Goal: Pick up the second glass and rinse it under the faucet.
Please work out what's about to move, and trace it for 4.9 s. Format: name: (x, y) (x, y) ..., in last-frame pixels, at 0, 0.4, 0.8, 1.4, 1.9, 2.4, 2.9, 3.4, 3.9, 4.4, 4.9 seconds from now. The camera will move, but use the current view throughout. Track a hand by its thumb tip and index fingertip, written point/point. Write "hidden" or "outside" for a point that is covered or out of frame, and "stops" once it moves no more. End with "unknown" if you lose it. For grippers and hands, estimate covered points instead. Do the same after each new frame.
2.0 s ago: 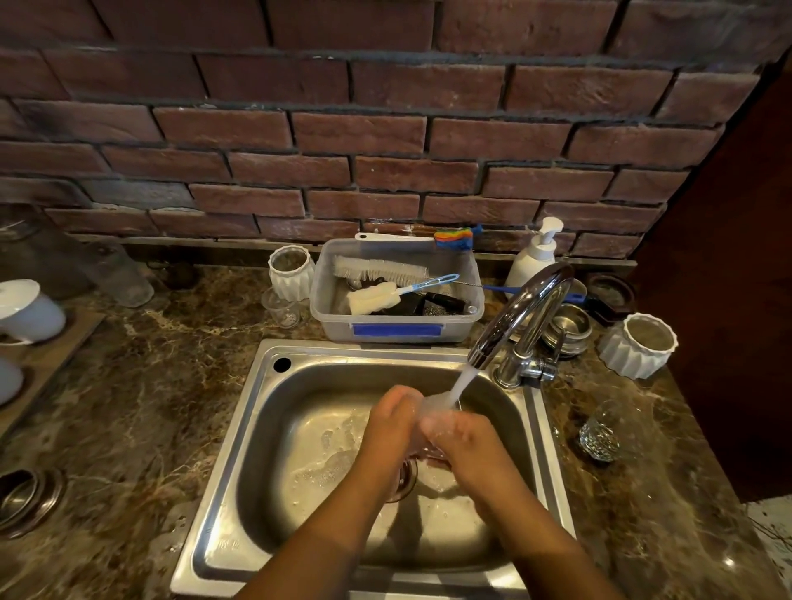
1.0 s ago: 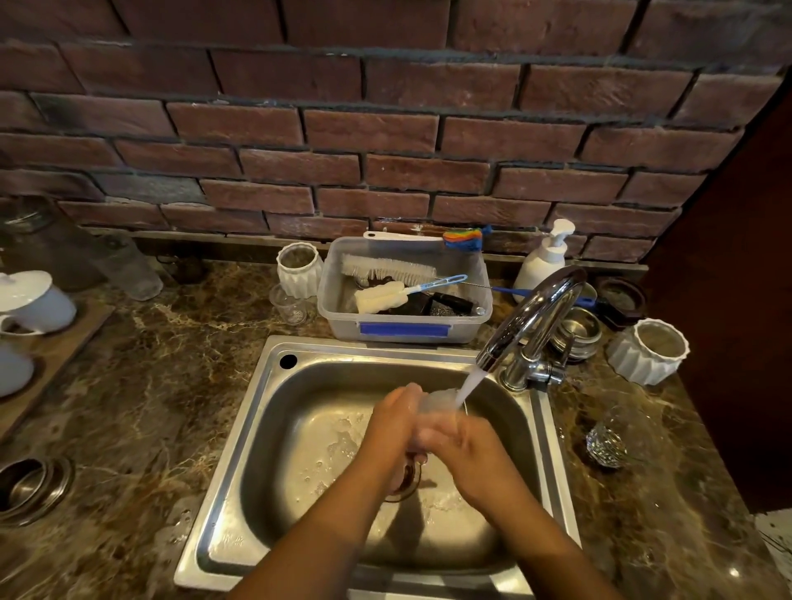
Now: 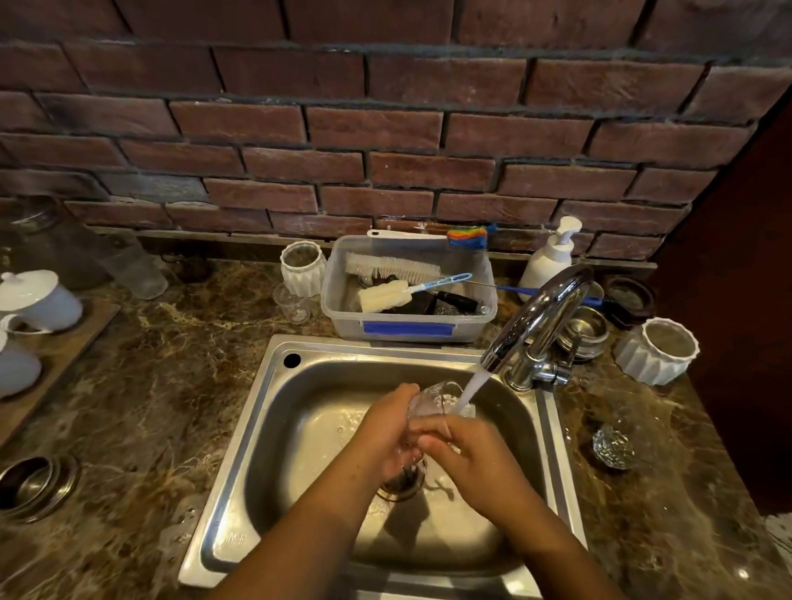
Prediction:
clear drinking glass: (438, 409) (449, 399) (448, 409) (453, 432) (452, 417) (440, 430) (453, 420) (441, 431) (457, 442) (441, 419) (438, 421)
left hand: (418, 388)/(434, 401) (421, 374)/(435, 380) (422, 381)/(436, 387) (433, 398)/(446, 405) (431, 390)/(445, 392) (448, 392)/(475, 429) (438, 387)/(476, 401) (424, 396)/(466, 423) (471, 407)/(473, 432) (430, 395)/(459, 414) (422, 394)/(457, 412)
right hand: (420, 433)/(401, 427) (436, 404)/(419, 403) (434, 410)/(419, 416) (445, 413)/(428, 414) (442, 413)/(430, 426) (440, 426)/(437, 436) (461, 383)/(452, 382) (430, 394)/(425, 401) (458, 373)/(444, 392) (422, 411)/(442, 377) (439, 387)/(436, 391)

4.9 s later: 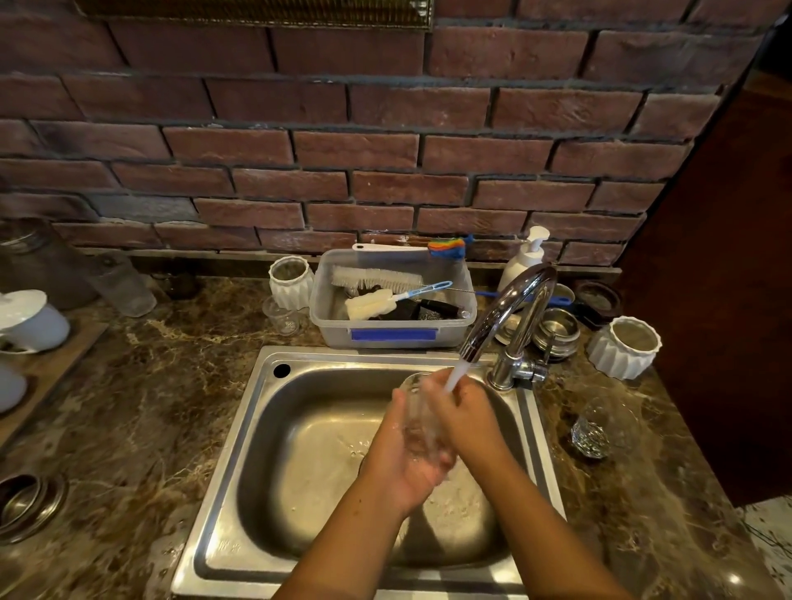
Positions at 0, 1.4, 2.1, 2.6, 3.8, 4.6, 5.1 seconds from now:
clear drinking glass: (424, 414) (439, 427) (434, 417) (426, 412) (442, 428) (430, 406) (448, 430)
left hand: (408, 390)/(441, 407) (430, 396)/(457, 425) (437, 392)/(472, 423) (411, 391)/(456, 406) (422, 394)/(458, 412) (412, 387)/(448, 402) (427, 389)/(469, 420)
right hand: (424, 382)/(422, 386) (445, 368)/(433, 393) (444, 365)/(443, 390) (407, 400)/(421, 379) (435, 370)/(437, 404) (412, 399)/(429, 381) (438, 368)/(438, 382)

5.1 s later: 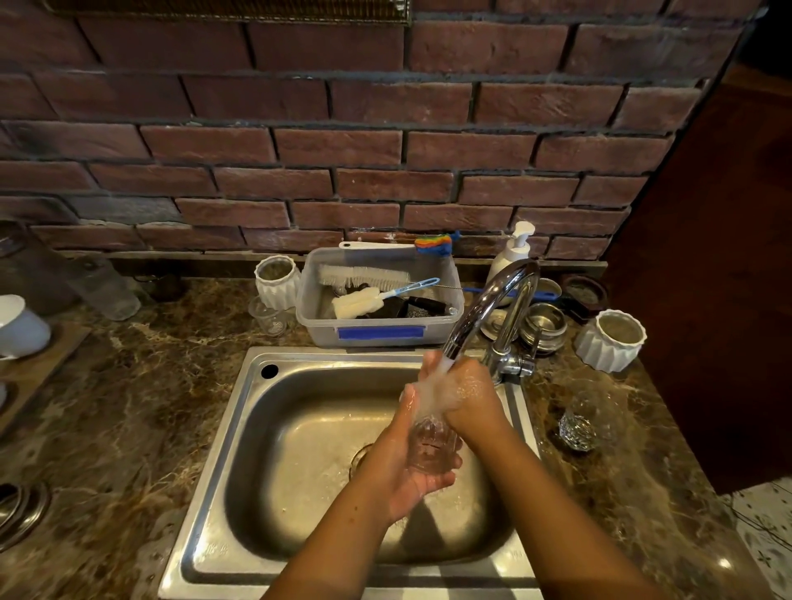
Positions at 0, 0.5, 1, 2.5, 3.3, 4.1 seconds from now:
clear drinking glass: (433, 428) (415, 423) (416, 403) (424, 408) (415, 447) (409, 548)
left hand: (412, 387)/(455, 417) (388, 375)/(417, 389) (401, 369)/(418, 369) (404, 379)/(419, 368) (393, 385)/(403, 374) (377, 469)/(412, 491)
right hand: (422, 366)/(422, 380) (418, 398)/(407, 393) (396, 437)/(414, 378) (402, 448)/(419, 385) (402, 451)/(406, 411) (398, 487)/(383, 515)

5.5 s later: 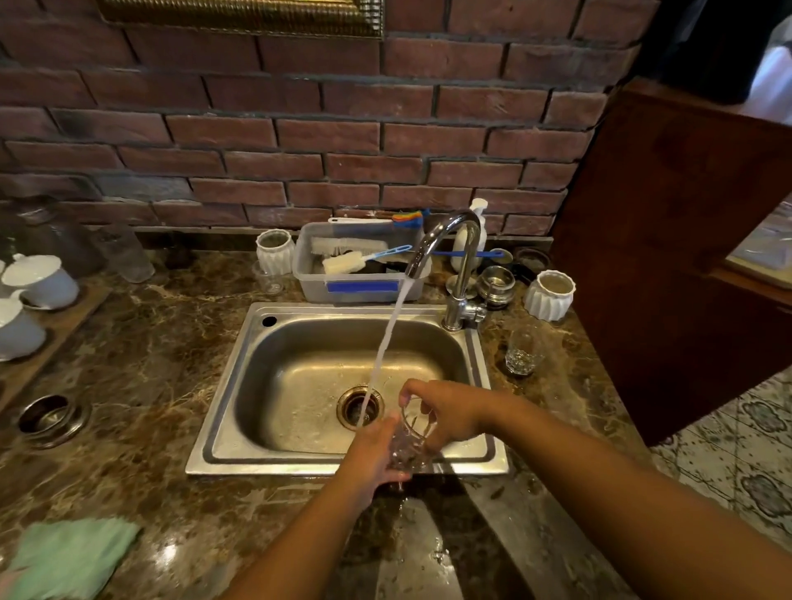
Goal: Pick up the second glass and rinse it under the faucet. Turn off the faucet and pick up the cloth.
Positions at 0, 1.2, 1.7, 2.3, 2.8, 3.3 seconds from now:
clear drinking glass: (413, 437) (548, 403) (551, 398) hidden hidden hidden
left hand: (400, 408)/(412, 427) (439, 484)/(413, 448) (437, 494)/(411, 464) (432, 507)/(406, 468) (434, 498)/(408, 461) (433, 494)/(406, 459)
right hand: (427, 450)/(401, 401) (547, 425)/(529, 373) (504, 328)/(516, 293) (484, 299)/(495, 294) (468, 308)/(491, 292) (467, 309)/(487, 288)

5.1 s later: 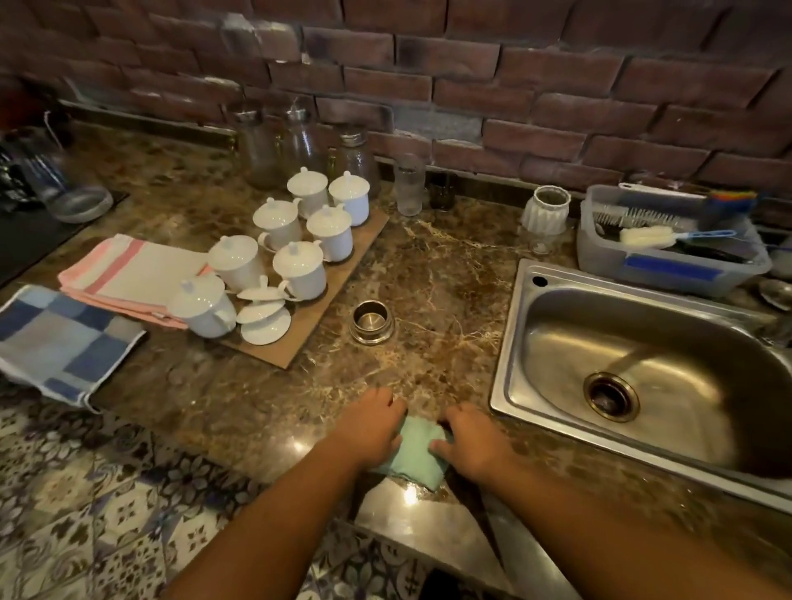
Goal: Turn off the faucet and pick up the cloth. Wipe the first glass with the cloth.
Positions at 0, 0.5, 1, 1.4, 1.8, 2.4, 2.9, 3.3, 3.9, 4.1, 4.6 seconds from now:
green cleaning cloth: (416, 452) (412, 447) (648, 352) outside outside outside outside outside outside outside outside
left hand: (397, 434)/(398, 406) (394, 433)/(400, 415) (605, 340)/(618, 333) outside outside outside outside outside outside outside outside
right hand: (427, 441)/(440, 423) (437, 454)/(441, 438) (735, 345)/(652, 314) outside outside outside outside outside outside outside outside

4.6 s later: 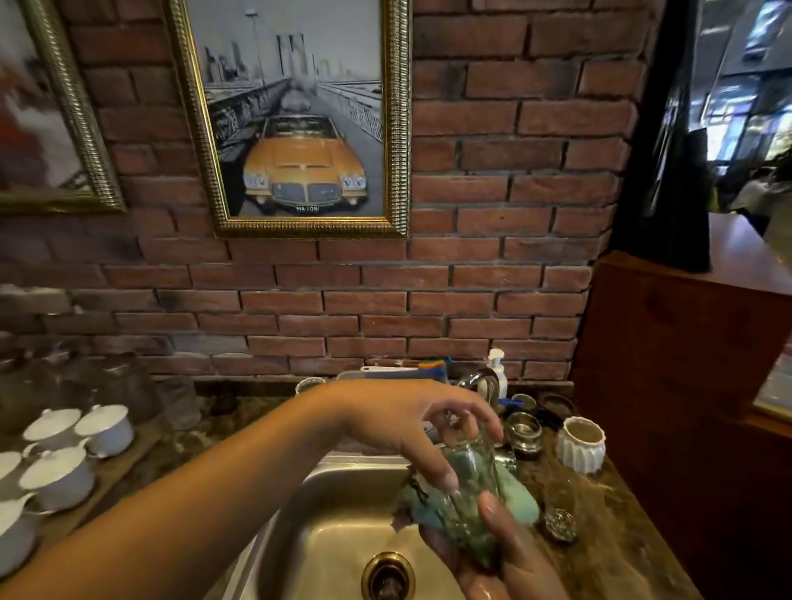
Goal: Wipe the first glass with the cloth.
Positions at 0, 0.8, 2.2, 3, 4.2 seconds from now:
clear drinking glass: (467, 489) (464, 504) (464, 440) (465, 441) (458, 449)
green cleaning cloth: (489, 504) (507, 505) (514, 453) (518, 466) (507, 474)
left hand: (457, 478)/(500, 431) (490, 453)/(500, 432) (479, 393)/(487, 375) (468, 393)/(494, 376) (476, 383)/(488, 397)
right hand: (476, 530)/(453, 454) (484, 555)/(453, 454) (432, 487)/(482, 401) (434, 502)/(438, 442) (412, 506)/(484, 414)

